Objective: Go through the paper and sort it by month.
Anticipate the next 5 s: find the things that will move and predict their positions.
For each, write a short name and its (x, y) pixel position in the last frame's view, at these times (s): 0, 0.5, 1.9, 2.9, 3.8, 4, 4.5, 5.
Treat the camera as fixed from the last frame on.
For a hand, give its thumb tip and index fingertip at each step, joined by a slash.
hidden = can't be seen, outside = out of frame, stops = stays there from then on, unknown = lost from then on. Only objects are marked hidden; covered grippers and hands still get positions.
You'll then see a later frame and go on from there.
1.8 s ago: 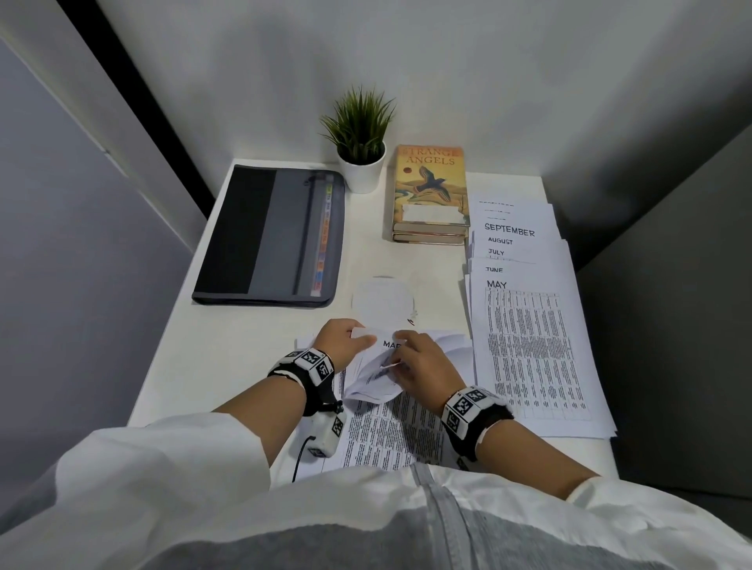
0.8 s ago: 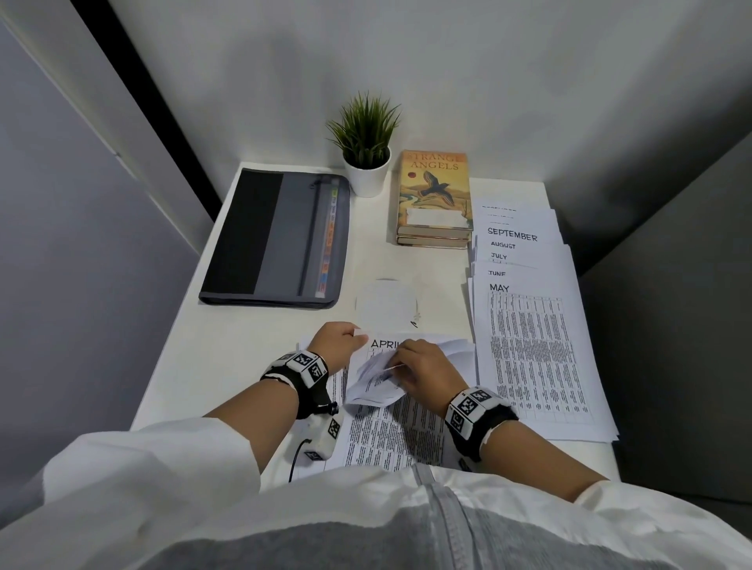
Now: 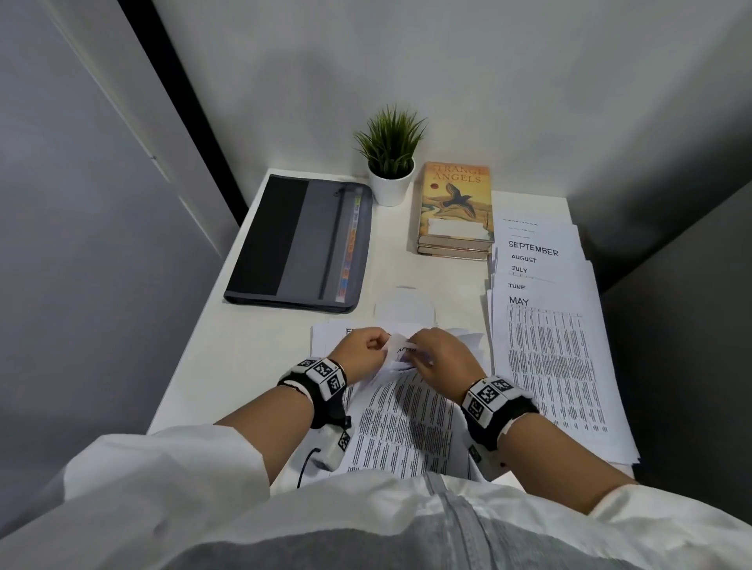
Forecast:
April paper sheets: hidden hidden (355, 340) (385, 320) (445, 308) (440, 335) (442, 337) (453, 313)
March paper sheets: (405, 421) (402, 424) (391, 430) (406, 421) stops
February paper sheets: hidden (379, 344) (375, 362) hidden hidden hidden hidden hidden
left hand: (382, 352)/(390, 354) (358, 343)/(344, 350) (332, 304)/(333, 308) (375, 236)/(387, 243) (383, 287)/(371, 260) (383, 315)/(377, 300) (375, 312)/(374, 304) (391, 305)/(387, 292)
right hand: (406, 353)/(412, 357) (401, 357)/(406, 358) (394, 362)/(396, 362) (408, 253)/(425, 256) (486, 303)/(493, 286) (470, 339)/(475, 320) (476, 343)/(473, 337) (502, 312)/(502, 325)

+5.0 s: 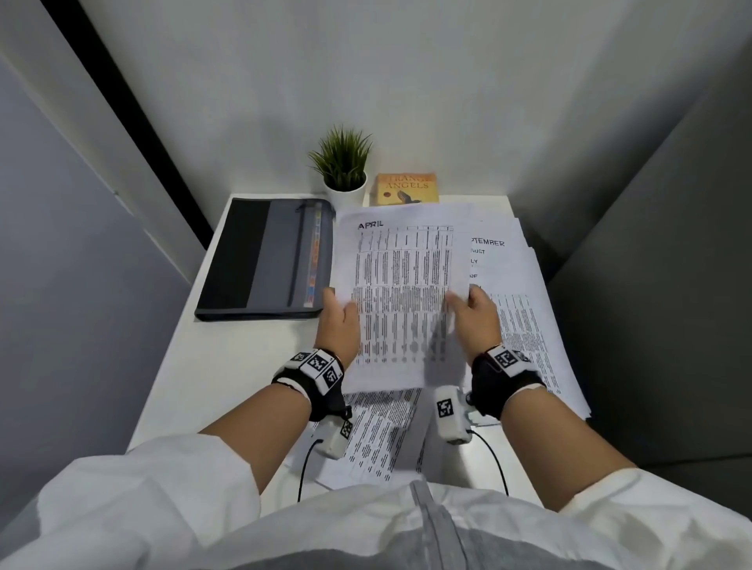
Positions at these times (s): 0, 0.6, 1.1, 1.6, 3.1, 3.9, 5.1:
April paper sheets: (403, 296) (506, 354) (507, 363) (501, 357) stops
March paper sheets: (378, 423) (378, 423) (378, 423) (376, 411) (368, 417) (365, 421) (365, 414)
left hand: (350, 299)/(346, 288) (371, 376)/(338, 322) (363, 369)/(342, 334) (363, 350)/(356, 359) (348, 347)/(345, 346) (356, 352)/(351, 352) (359, 334)/(355, 338)
right hand: (450, 294)/(452, 306) (552, 350)/(550, 351) (545, 350)/(561, 341) (389, 333)/(397, 358) (389, 367)/(387, 366) (392, 375)/(391, 372) (374, 360)/(373, 363)

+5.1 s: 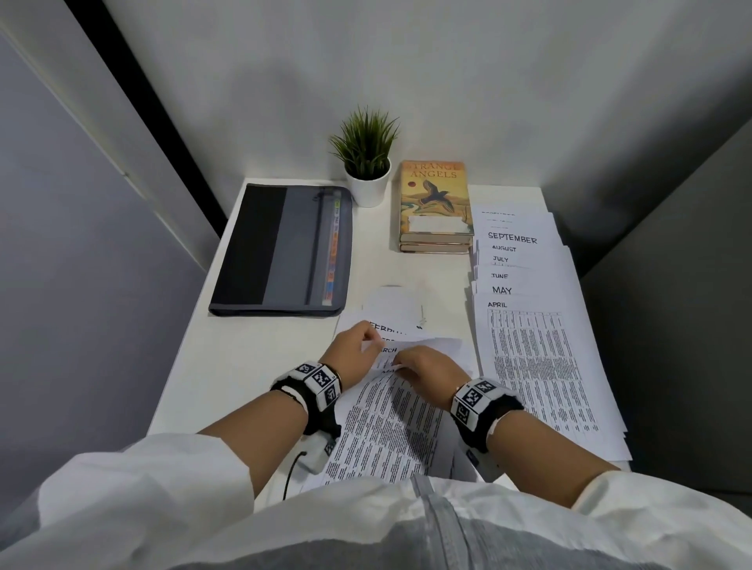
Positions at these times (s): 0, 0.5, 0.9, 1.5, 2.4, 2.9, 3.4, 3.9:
March paper sheets: (388, 425) (388, 424) (385, 427) (383, 429) (393, 415) (386, 409) (393, 293) (396, 241)
February paper sheets: (388, 330) (388, 330) (389, 331) (399, 413) stops
left hand: (383, 340)/(378, 344) (393, 360)/(389, 360) (371, 342)/(359, 348) (367, 348)/(353, 359) (377, 333)/(367, 342) (378, 330)/(364, 345) (375, 241)/(368, 230) (338, 156)/(343, 147)
right hand: (398, 368)/(396, 371) (407, 353)/(405, 347) (412, 369)/(409, 363) (408, 379)/(406, 372) (402, 368)/(399, 368) (399, 344)/(406, 341) (400, 241)/(415, 234) (499, 186)/(522, 170)

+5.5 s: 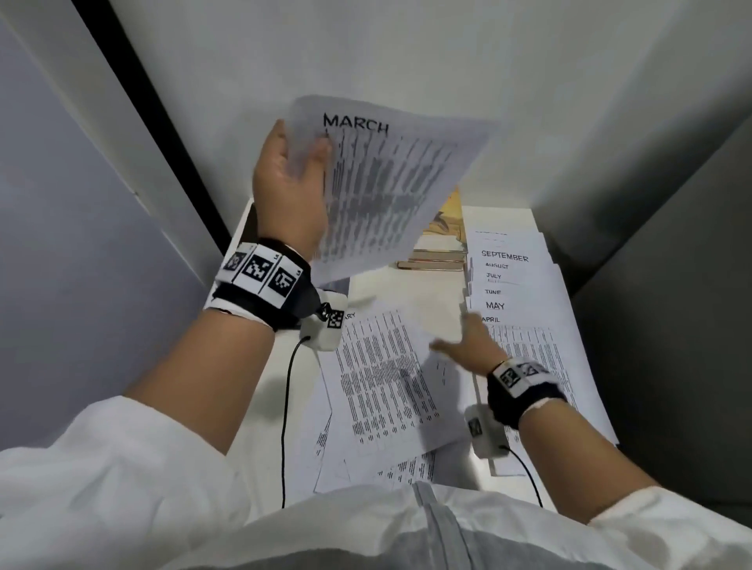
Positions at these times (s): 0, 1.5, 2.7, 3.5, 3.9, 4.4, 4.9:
March paper sheets: (376, 194) (534, 397) (538, 388) stops
February paper sheets: (382, 376) (377, 378) (401, 426) (389, 418) (380, 423) (378, 433) (377, 432)
January paper sheets: hidden hidden (390, 344) hidden hidden (375, 359) hidden
left hand: (320, 132)/(309, 124) (325, 341)/(305, 327) (370, 342)/(365, 336) (368, 347)/(359, 349) (364, 362)/(370, 358) (355, 364)/(348, 369) (341, 356)/(341, 343)
right hand: (429, 344)/(463, 317) (584, 397)/(574, 396) (427, 366)/(422, 363) (406, 357)/(406, 354) (398, 359)/(390, 353) (411, 382)/(404, 379) (409, 382)/(400, 380)

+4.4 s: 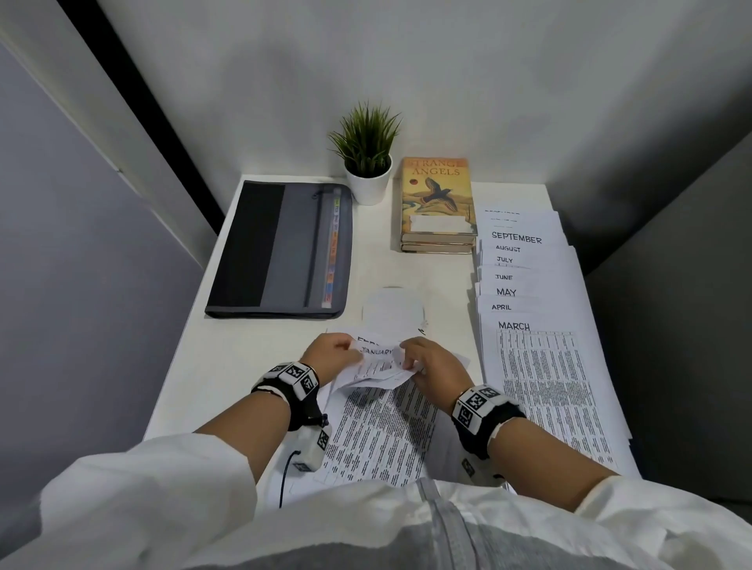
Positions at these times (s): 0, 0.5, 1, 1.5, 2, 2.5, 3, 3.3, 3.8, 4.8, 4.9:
February paper sheets: (382, 425) (381, 425) (382, 401) (377, 392) (382, 355) (405, 263) (426, 280) (408, 328) (421, 324) (548, 413) (549, 413)
January paper sheets: (378, 354) hidden hidden hidden outside outside outside outside outside (422, 404) (421, 408)
left hand: (357, 356)/(350, 361) (342, 347)/(342, 333) (350, 314)/(346, 322) (364, 299)/(349, 309) (347, 223)/(354, 228) (339, 180)/(330, 160) (351, 273)/(345, 257) (342, 299)/(340, 280) (362, 279)/(359, 278) (367, 369)/(357, 360) (362, 361)/(355, 358)
right hand: (417, 375)/(409, 372) (415, 375)/(405, 373) (405, 352)/(409, 351) (399, 323)/(419, 318) (402, 249)/(427, 242) (471, 155)/(565, 86) (461, 275)/(467, 253) (444, 311)/(445, 301) (474, 287)/(469, 284) (595, 391)/(617, 381) (581, 374)/(604, 359)

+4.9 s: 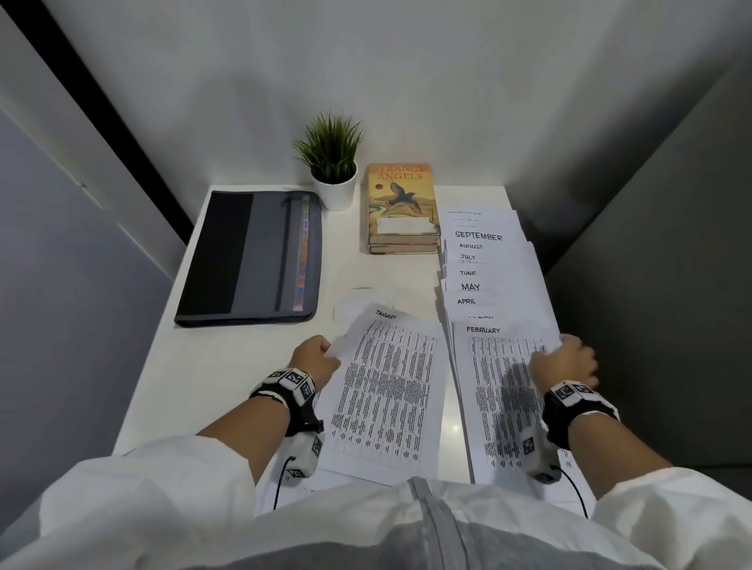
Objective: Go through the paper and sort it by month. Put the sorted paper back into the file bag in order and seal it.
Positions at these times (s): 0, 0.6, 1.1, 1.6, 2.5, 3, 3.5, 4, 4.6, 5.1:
February paper sheets: (515, 397) (500, 332) stops
January paper sheets: (384, 391) (359, 300) (359, 325) (363, 297) (510, 400) (520, 421) (529, 425) stops
gray and black file bag: (251, 256) (251, 256) (251, 256) (251, 256) (252, 258) (272, 307) (304, 352) (346, 364) (346, 348) (358, 348)
left hand: (335, 360)/(328, 357) (304, 270)/(298, 245) (309, 280)/(305, 267) (309, 261)/(300, 246) (289, 322)/(277, 292) (310, 363)/(310, 351) (383, 409)/(381, 391) (323, 313)/(342, 270) (326, 324)/(341, 300) (337, 342)/(344, 325)
right hand: (541, 357)/(562, 343) (422, 261)/(423, 244) (409, 291)/(410, 277) (413, 278)/(418, 254) (550, 381)/(544, 371) (562, 391)/(576, 382) (377, 355)/(387, 366) (433, 321)/(421, 310) (523, 367)/(544, 338) (578, 484)/(651, 465)

